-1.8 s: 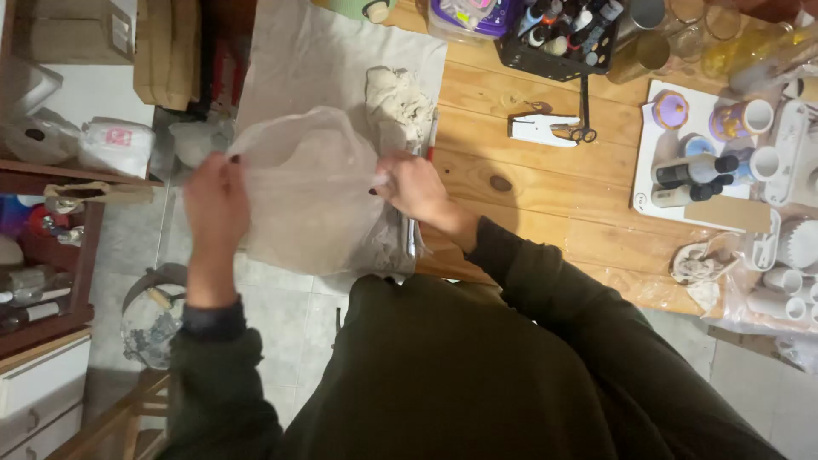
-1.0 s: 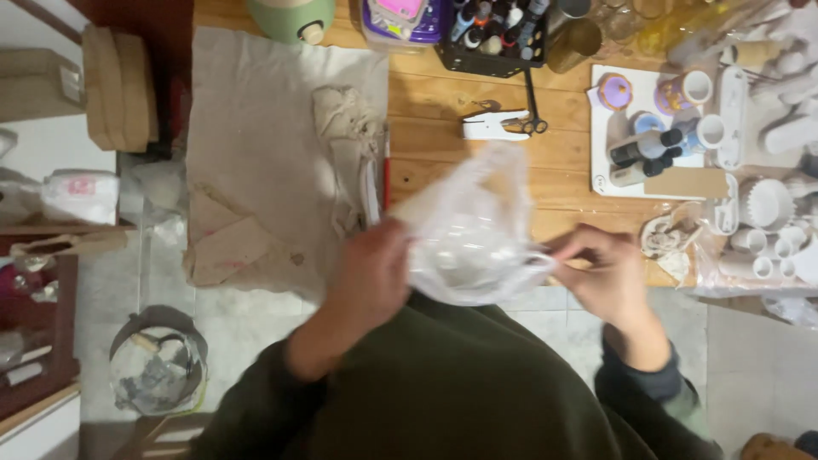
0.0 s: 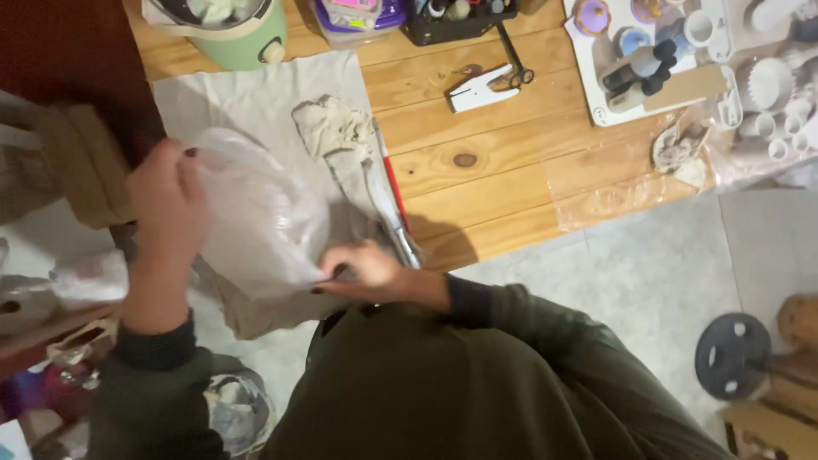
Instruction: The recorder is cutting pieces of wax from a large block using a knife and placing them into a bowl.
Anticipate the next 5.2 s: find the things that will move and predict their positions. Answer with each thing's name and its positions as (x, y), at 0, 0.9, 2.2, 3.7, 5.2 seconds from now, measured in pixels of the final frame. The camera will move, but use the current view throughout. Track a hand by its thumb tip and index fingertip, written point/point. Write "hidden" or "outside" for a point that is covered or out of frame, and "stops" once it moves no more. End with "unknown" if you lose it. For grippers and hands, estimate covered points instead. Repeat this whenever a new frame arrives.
translucent plastic bag with wax block: (262, 217) (261, 214) (279, 195) (279, 195) (275, 223)
folded grey cloth with red-handled tool: (373, 202) (373, 202) (377, 194) (424, 168) (309, 164)
left hand: (188, 156)/(187, 168) (225, 142)/(222, 153) (276, 191)/(268, 169) (353, 263)/(358, 238) (255, 261)/(265, 216)
right hand: (321, 285)/(328, 272) (355, 238)/(375, 231) (386, 235)/(398, 232) (435, 203)/(454, 207) (360, 228)/(350, 213)

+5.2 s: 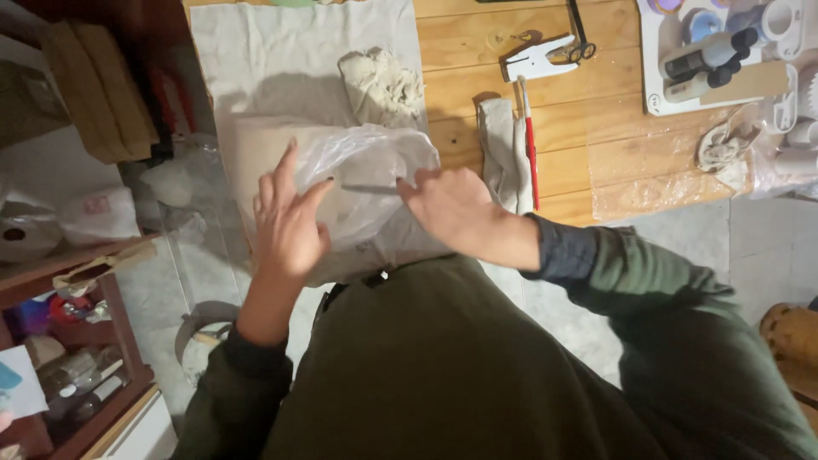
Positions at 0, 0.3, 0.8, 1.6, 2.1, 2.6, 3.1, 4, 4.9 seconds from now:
translucent plastic bag with wax block: (335, 192) (339, 188) (351, 201) (335, 182) (343, 174) (350, 167) (341, 160) (330, 164) (329, 171)
metal knife: (373, 189) (436, 162) (415, 224) (404, 216) (430, 191) (388, 191) (397, 182) (329, 148) hidden
left hand: (315, 230)/(329, 184) (302, 159)/(278, 162) (318, 137)/(314, 117) (302, 184)/(299, 156) (326, 166)/(312, 156) (305, 158)/(323, 103) (320, 152)/(292, 120) (295, 142)/(298, 128) (306, 160)/(305, 129)
right hand: (427, 204)/(414, 186) (472, 175)/(475, 176) (430, 219)/(441, 219) (435, 222)/(437, 218) (483, 207)/(483, 203) (444, 221)/(418, 196) (423, 205)/(418, 197) (365, 158)/(354, 152) (294, 134)/(295, 123)

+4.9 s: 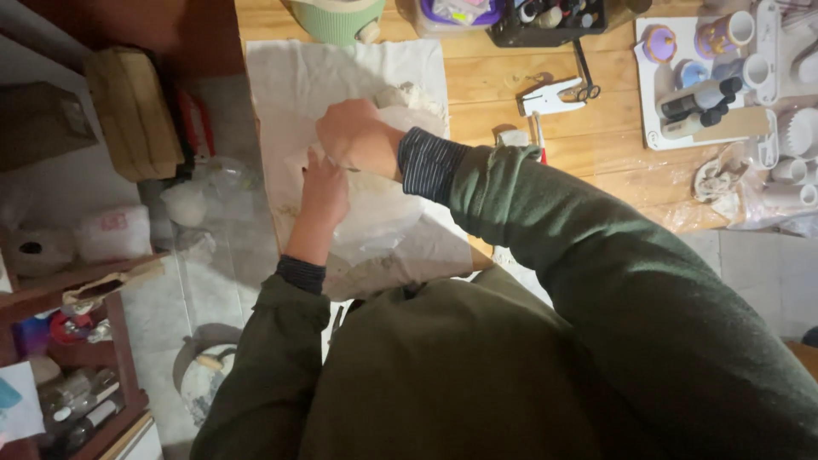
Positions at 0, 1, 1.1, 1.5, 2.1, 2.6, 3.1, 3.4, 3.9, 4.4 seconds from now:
translucent plastic bag with wax block: (358, 192) (393, 181) stops
metal knife: hidden (434, 182) (433, 185) (439, 184) (458, 151) (444, 177) (455, 161) (453, 157) (453, 167) (446, 177)
glass lid with wooden knob: hidden outside outside outside (500, 236) (456, 250) (451, 242) stops
white wax chunk: hidden (380, 145) (380, 145) (380, 145) (380, 145) (380, 145) (398, 141) (411, 138) (439, 132) outside
left hand: (338, 181)/(340, 151) (371, 142)/(379, 120) (366, 88)/(369, 61) outside (489, 247)/(511, 217) (462, 247)/(472, 237) (395, 152)/(392, 154) (397, 155)/(389, 160) (427, 150)/(430, 122) outside
right hand: (339, 155)/(340, 145) (469, 203)/(454, 189) (468, 206)/(455, 194) (478, 213)/(468, 203) (495, 159)/(487, 150) (481, 196)/(465, 188) (477, 180)/(467, 173) (482, 175)/(469, 171) (483, 183)/(473, 173) (482, 205)/(467, 191)

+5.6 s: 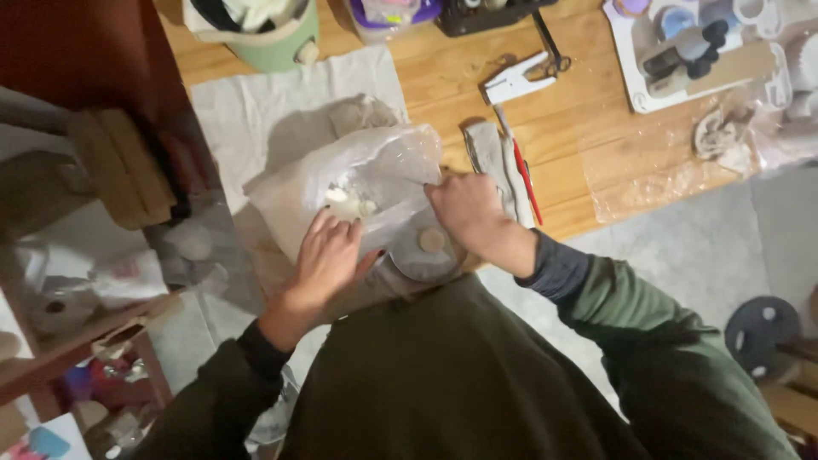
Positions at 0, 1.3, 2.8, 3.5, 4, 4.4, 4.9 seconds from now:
translucent plastic bag with wax block: (345, 189) (328, 190) (343, 177) (360, 185) stops
metal knife: (414, 181) hidden (361, 202) (426, 178) (422, 180) stops
white wax chunk: hidden hidden (353, 188) (371, 179) (385, 172) (334, 10) outside
left hand: (380, 249)/(358, 226) (355, 240)/(297, 191) (349, 242)/(300, 192) (368, 168)/(369, 164) (378, 185)/(370, 167) (329, 24)/(325, 16) outside
right hand: (442, 201)/(439, 198) (340, 189)/(337, 183) (393, 227)/(383, 208) (455, 204)/(440, 182) (450, 198)/(440, 188) stops

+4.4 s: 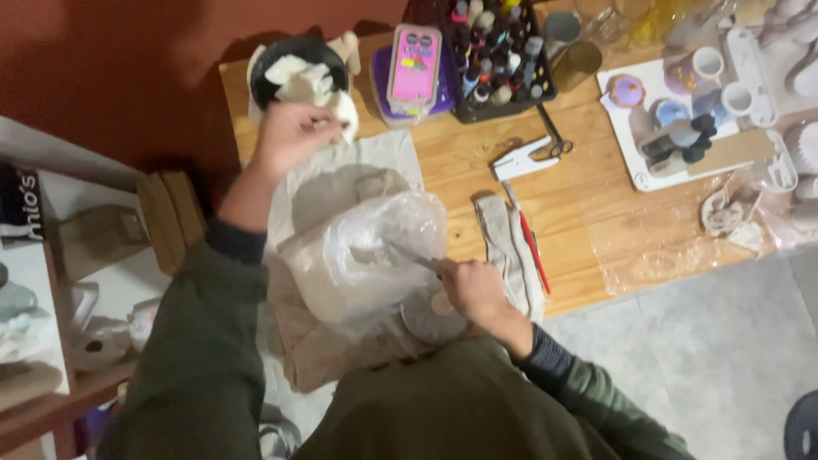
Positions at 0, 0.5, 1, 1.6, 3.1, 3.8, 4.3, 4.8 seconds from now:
translucent plastic bag with wax block: (362, 259) (362, 259) (362, 259) (353, 246) (333, 238) (332, 238) (336, 239) (345, 232)
metal knife: (413, 256) (411, 255) (393, 275) (387, 268) (352, 256) (363, 255) (370, 254) (397, 234)
white wax chunk: (343, 118) (328, 80) hidden hidden hidden hidden hidden hidden
left hand: (338, 128)/(336, 121) (329, 61)/(299, 64) (366, 284)/(366, 265) (350, 310)/(333, 258) (360, 297)/(355, 286) (353, 294)/(355, 284) (351, 290)/(353, 284) (364, 280)/(366, 266)
right hand: (443, 274)/(439, 267) (441, 272)/(434, 265) (434, 286)/(411, 271) (426, 294)/(415, 279) (378, 264)/(378, 261) (337, 244)/(335, 237) (402, 272)/(389, 261) (430, 253)/(413, 239)

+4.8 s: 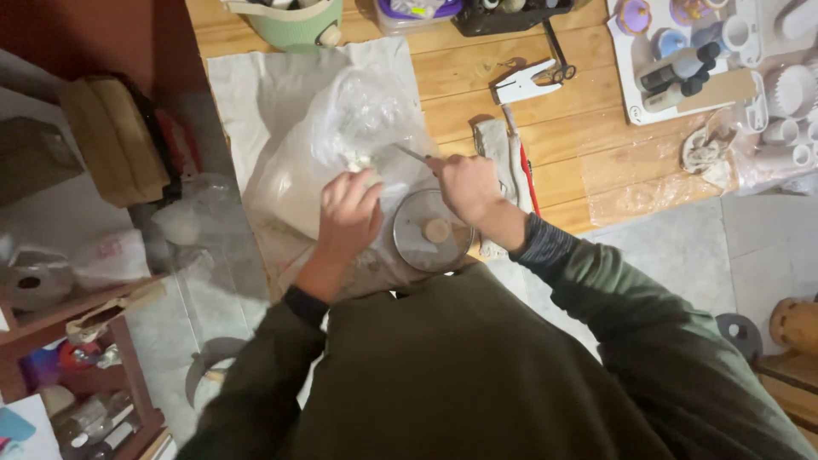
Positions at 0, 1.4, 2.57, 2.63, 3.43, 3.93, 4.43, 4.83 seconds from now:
translucent plastic bag with wax block: (335, 153) (335, 153) (335, 153) (335, 153) (335, 153) (335, 153) (357, 146) (346, 137)
metal knife: (413, 155) (418, 164) (417, 170) (418, 170) (419, 164) (395, 148) (400, 181) (396, 153)
white wax chunk: (357, 161) (376, 155) outside outside outside hidden hidden hidden
left hand: (376, 203)/(378, 188) (368, 169)/(368, 153) outside outside outside (380, 187)/(369, 164) (367, 213)/(350, 205) (342, 202)/(285, 160)
right hand: (448, 177)/(429, 161) (455, 187)/(436, 175) (466, 199)/(453, 187) (466, 200)/(454, 188) (466, 193)/(451, 177) (436, 180)/(418, 160) (436, 205)/(419, 187) (434, 166)/(421, 158)

